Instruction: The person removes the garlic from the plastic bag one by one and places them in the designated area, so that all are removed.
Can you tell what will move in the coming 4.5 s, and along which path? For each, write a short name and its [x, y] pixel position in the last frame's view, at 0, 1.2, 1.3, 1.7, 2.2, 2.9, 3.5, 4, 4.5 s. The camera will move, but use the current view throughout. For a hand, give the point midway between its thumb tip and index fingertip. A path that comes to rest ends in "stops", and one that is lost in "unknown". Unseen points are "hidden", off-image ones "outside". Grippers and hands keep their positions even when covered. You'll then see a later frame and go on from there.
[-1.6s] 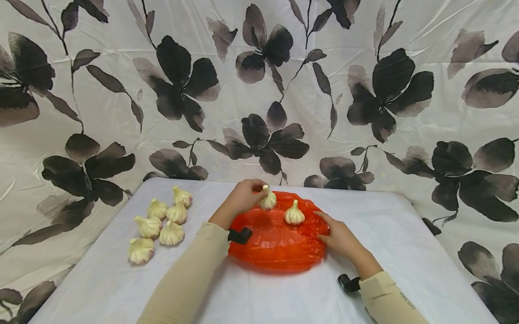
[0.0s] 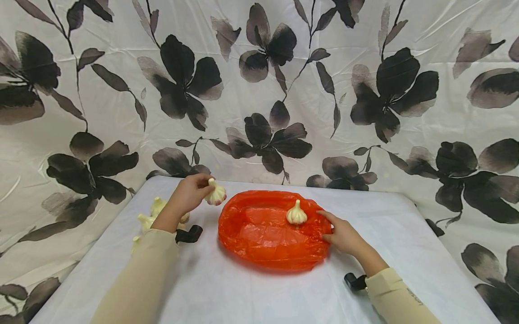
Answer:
white garlic bulb: [216, 194] [199, 197] [199, 197] [197, 200] stops
left hand: [208, 182] [192, 186] [192, 187] [190, 190] [187, 191] [193, 188] [212, 182] [229, 185] [248, 190]

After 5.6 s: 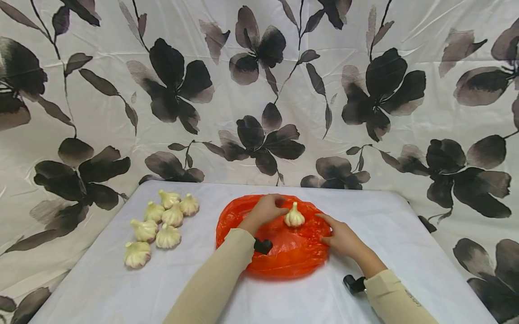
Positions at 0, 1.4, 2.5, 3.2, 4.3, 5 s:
white garlic bulb: [294, 217] [295, 210] [263, 196] [231, 196] [189, 215] [178, 232]
left hand: [280, 205] [287, 200] [256, 186] [224, 187] [181, 204] [170, 224]

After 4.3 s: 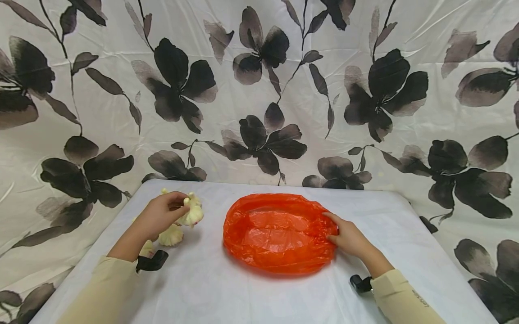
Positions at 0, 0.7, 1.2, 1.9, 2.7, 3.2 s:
white garlic bulb: [192, 213] [181, 230] [174, 240] [164, 253] stops
left hand: [184, 202] [173, 221] [168, 233] [158, 244] [154, 245] [156, 240]

